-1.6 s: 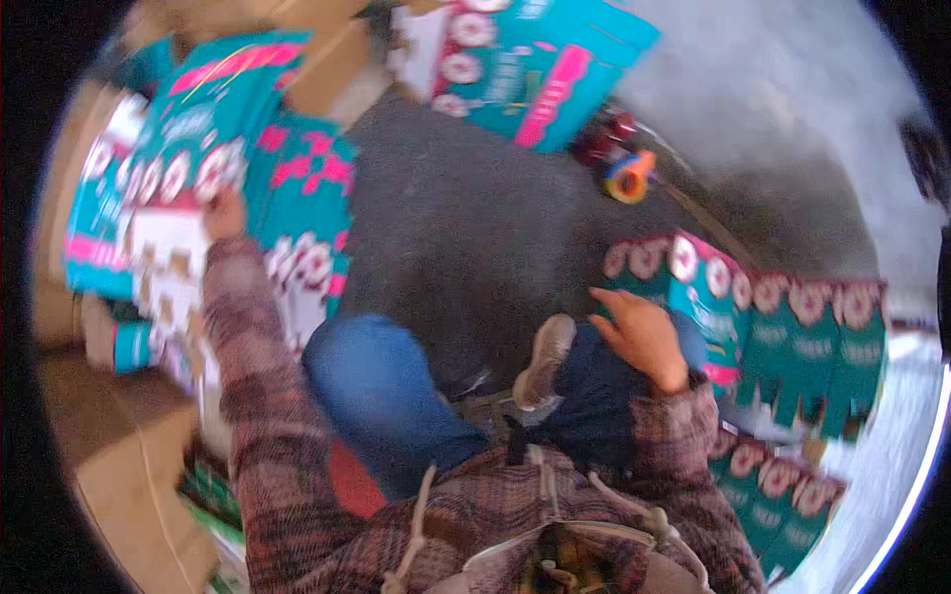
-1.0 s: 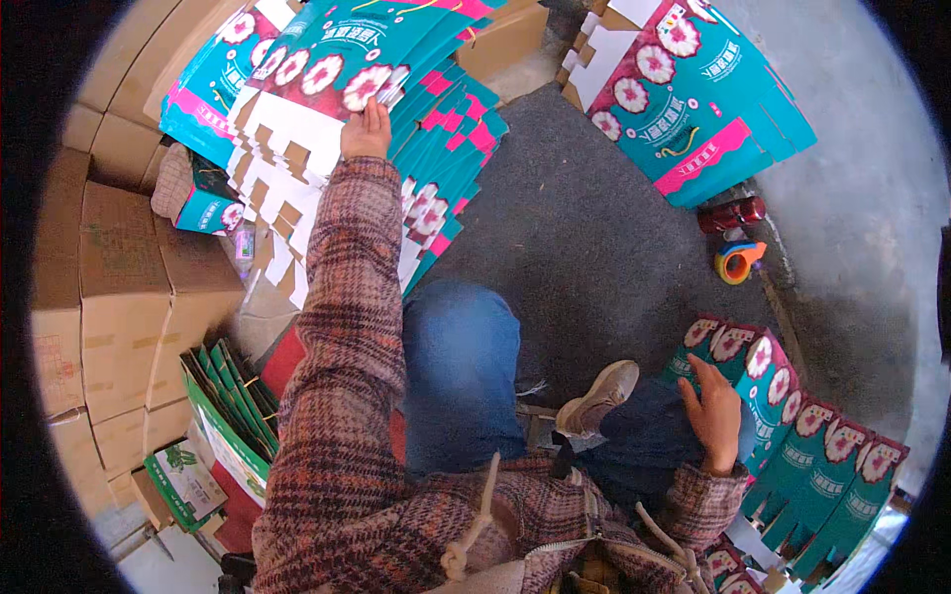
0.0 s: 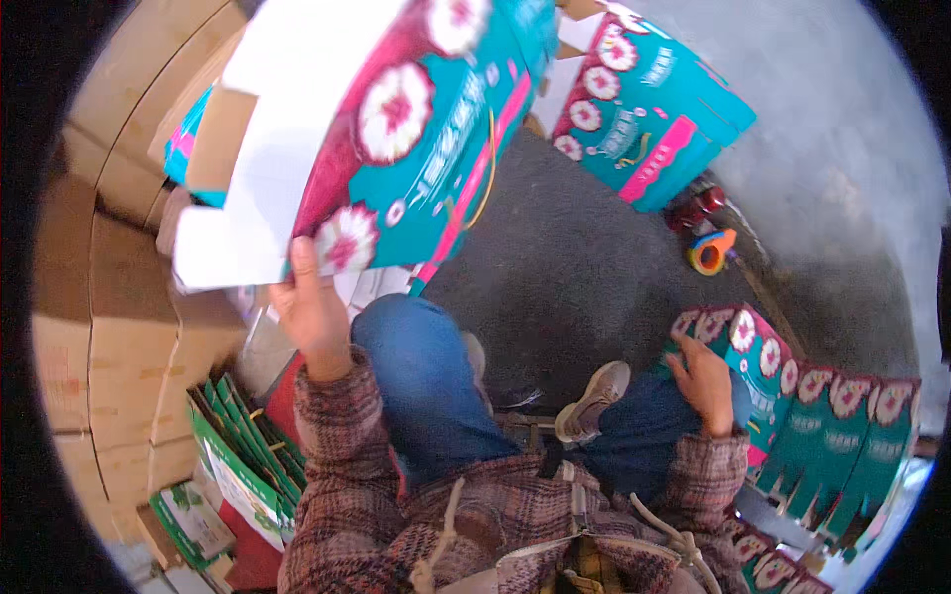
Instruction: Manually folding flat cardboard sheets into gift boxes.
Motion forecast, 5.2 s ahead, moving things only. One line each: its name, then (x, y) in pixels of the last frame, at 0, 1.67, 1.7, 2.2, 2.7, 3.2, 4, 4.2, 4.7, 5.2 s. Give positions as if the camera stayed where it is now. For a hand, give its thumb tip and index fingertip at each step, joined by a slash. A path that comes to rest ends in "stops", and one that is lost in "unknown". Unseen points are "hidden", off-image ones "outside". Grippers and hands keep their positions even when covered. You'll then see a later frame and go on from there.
teal and pink cardboard gift box: (398, 134) (642, 276) (643, 277) (644, 303) (640, 293) (654, 282) (610, 292) (594, 288) (583, 276) (589, 290)
left hand: (302, 233)/(296, 212) (586, 287)/(596, 236) (580, 290)/(594, 240) (565, 352)/(613, 321) (591, 357)/(613, 320) (596, 348)/(610, 303) (557, 363)/(563, 343) (530, 334)/(531, 314) (560, 333)/(554, 296) (519, 290)/(497, 257)
right hand: (673, 352)/(680, 330) (687, 245)/(682, 254) (695, 243)/(695, 250) (715, 243)/(713, 246) (685, 255)/(690, 254) (692, 259)/(689, 250) (734, 241)/(696, 247) (709, 250)/(673, 264) (633, 307)/(635, 269) (677, 270)/(682, 254)

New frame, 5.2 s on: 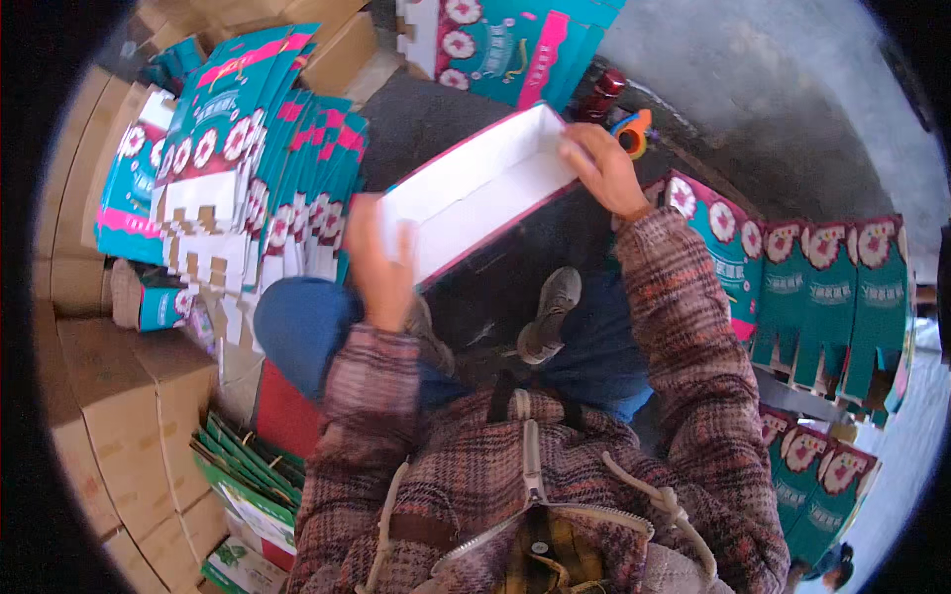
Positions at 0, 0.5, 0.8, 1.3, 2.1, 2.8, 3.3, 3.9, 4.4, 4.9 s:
teal and pink cardboard gift box: (475, 196) (483, 238) (469, 151) (495, 188) (500, 216) (498, 222) (493, 222) (489, 227) (612, 149) (741, 258)
left hand: (407, 220)/(376, 196) (370, 231)/(395, 228) (345, 204)/(364, 187) (368, 224)/(385, 212) (438, 235)/(424, 231) (392, 227)/(394, 223) (437, 256)/(425, 234) (422, 244)/(419, 249) (495, 200)/(484, 173) (680, 332)/(680, 261)
right hand: (565, 148)/(569, 133) (571, 137)/(553, 164) (602, 117)/(575, 144) (587, 158)/(577, 171) (570, 129)/(568, 151) (562, 203)/(574, 164) (565, 187)/(575, 196) (547, 211)/(550, 198) (716, 174)/(749, 148) (749, 343)/(766, 327)

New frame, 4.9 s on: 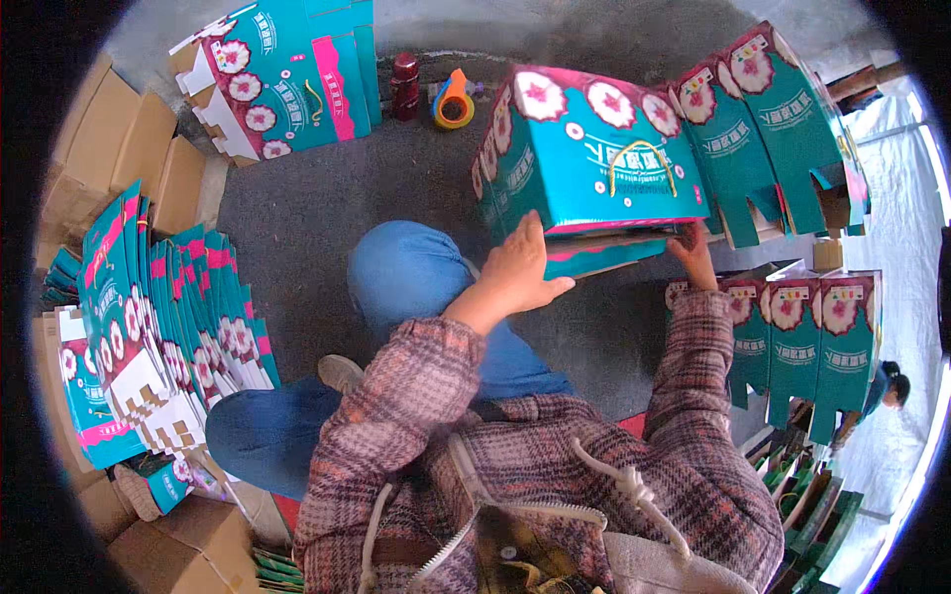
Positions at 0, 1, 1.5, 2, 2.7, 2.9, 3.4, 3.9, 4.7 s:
teal and pink cardboard gift box: (116, 304) (116, 304) (116, 304) (116, 304) (116, 304) (116, 304) (116, 304) (116, 304) (120, 330)
left hand: (566, 274)/(529, 204) (446, 295)/(442, 263) (440, 302)/(433, 276) (449, 307)/(443, 278) (474, 300)/(467, 272) (473, 297)/(465, 270) (493, 296)/(484, 270) (467, 312)/(458, 284) (153, 358)/(157, 348)
right hand: (669, 234)/(681, 208) (538, 325)/(537, 316) (414, 222)/(419, 204) (453, 227)/(460, 227) (488, 214)/(489, 216) (491, 211)/(491, 215) (517, 202)/(514, 208) (420, 224)/(415, 230) (337, 277)/(326, 253)

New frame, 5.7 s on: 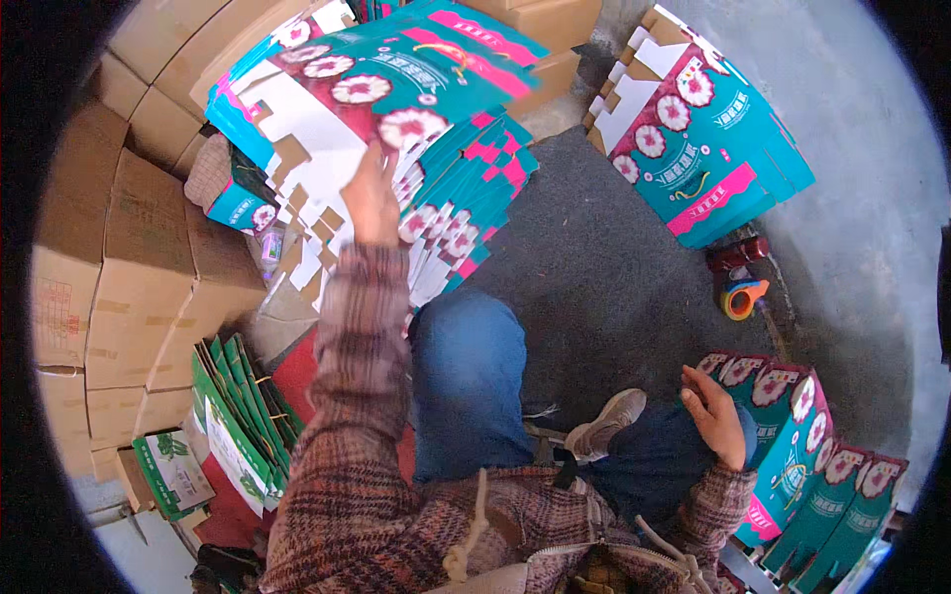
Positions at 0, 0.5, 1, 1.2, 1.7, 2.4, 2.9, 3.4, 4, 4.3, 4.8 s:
teal and pink cardboard gift box: (389, 82) (617, 223) (648, 279) (669, 271) (708, 292) (685, 318) (678, 324) (683, 314) (663, 317) (646, 300) (641, 297)
left hand: (373, 144)/(370, 135) (452, 185)/(452, 161) (602, 212)/(585, 154) (641, 352)/(650, 267) (633, 299)/(655, 248) (617, 378)/(660, 332) (628, 383)/(654, 341) (634, 382)/(650, 343) (608, 377)/(625, 359) (601, 319)/(596, 289) (610, 358)/(609, 318)
right hand: (686, 390)/(690, 365) (746, 365)/(781, 339) (702, 328)/(698, 334) (707, 261)/(687, 276) (770, 270)/(757, 275) (752, 257)/(763, 239) (732, 257)/(742, 258) (731, 274)/(738, 272) (726, 284)/(729, 283) (715, 295)/(715, 277) (675, 333)/(675, 293)

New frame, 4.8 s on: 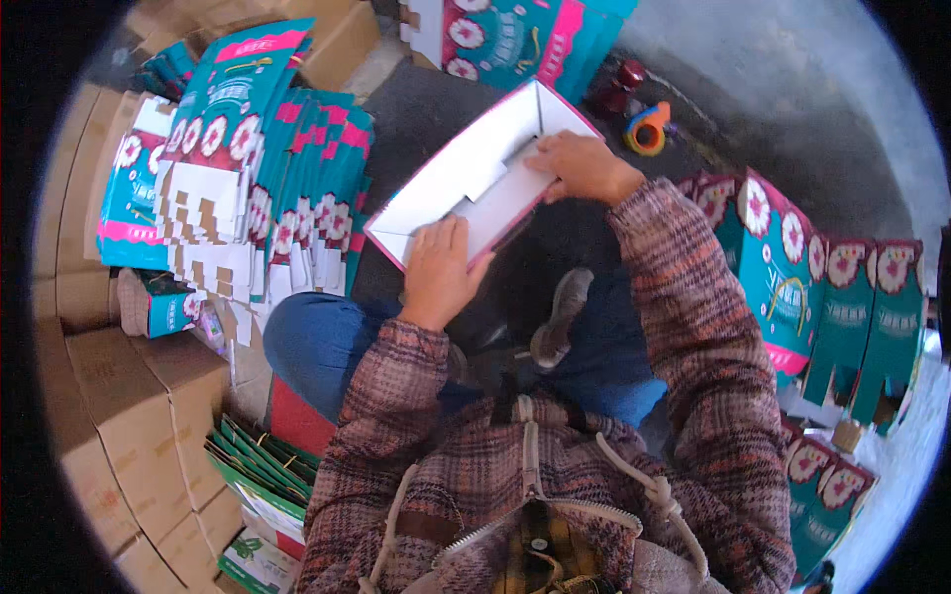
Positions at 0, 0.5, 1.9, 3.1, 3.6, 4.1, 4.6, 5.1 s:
teal and pink cardboard gift box: (483, 181) (493, 197) (501, 208) (510, 219) (499, 212) (508, 208) (723, 178) (805, 278)
left hand: (488, 257)/(464, 219) (369, 221)/(398, 219) (436, 231)/(424, 223) (443, 254)/(421, 224) (434, 240)/(427, 226) (439, 230)/(439, 224) (598, 271)/(582, 213) (724, 347)/(759, 288)
right hand: (556, 197)/(533, 157) (595, 92)/(583, 114) (545, 178)/(556, 163) (577, 180)/(605, 152) (581, 228)/(577, 193) (571, 182)/(585, 167) (825, 301)/(856, 278) (837, 368)/(831, 354)

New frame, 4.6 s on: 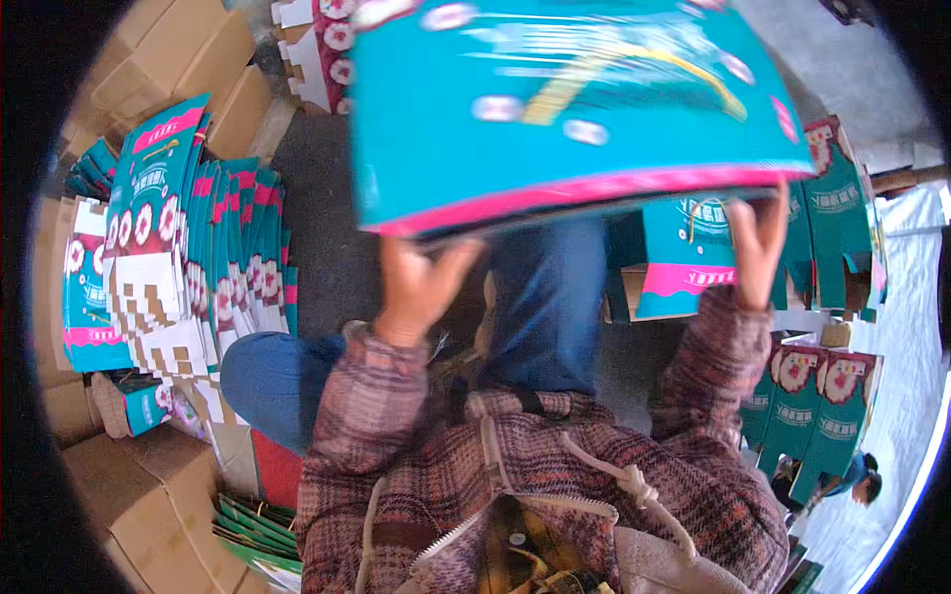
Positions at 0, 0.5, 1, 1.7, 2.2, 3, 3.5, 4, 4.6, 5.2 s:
teal and pink cardboard gift box: (580, 119) (719, 192) (720, 194) (708, 170) stops
teal and pink cardboard gift box: (149, 208) (149, 208) (149, 208) (149, 208) (149, 208) (150, 214) (151, 211) (148, 213) (315, 197) (305, 199)
left hand: (476, 239)/(450, 193) (649, 281)/(659, 211) (644, 269)/(656, 207) (251, 278)/(247, 254) (175, 251)/(178, 244) (178, 248)/(180, 236) (145, 252)/(155, 238) (150, 298)/(150, 291) (221, 238)/(223, 230) (224, 219)/(194, 213)
right hand: (731, 196)/(760, 164) (789, 269)/(779, 259) (761, 299)/(775, 297) (507, 280)/(473, 268) (384, 229)/(369, 222) (417, 219)/(399, 209) (416, 227)/(401, 206) (442, 219)/(431, 207) (439, 191)/(429, 175) (353, 133)/(363, 130)

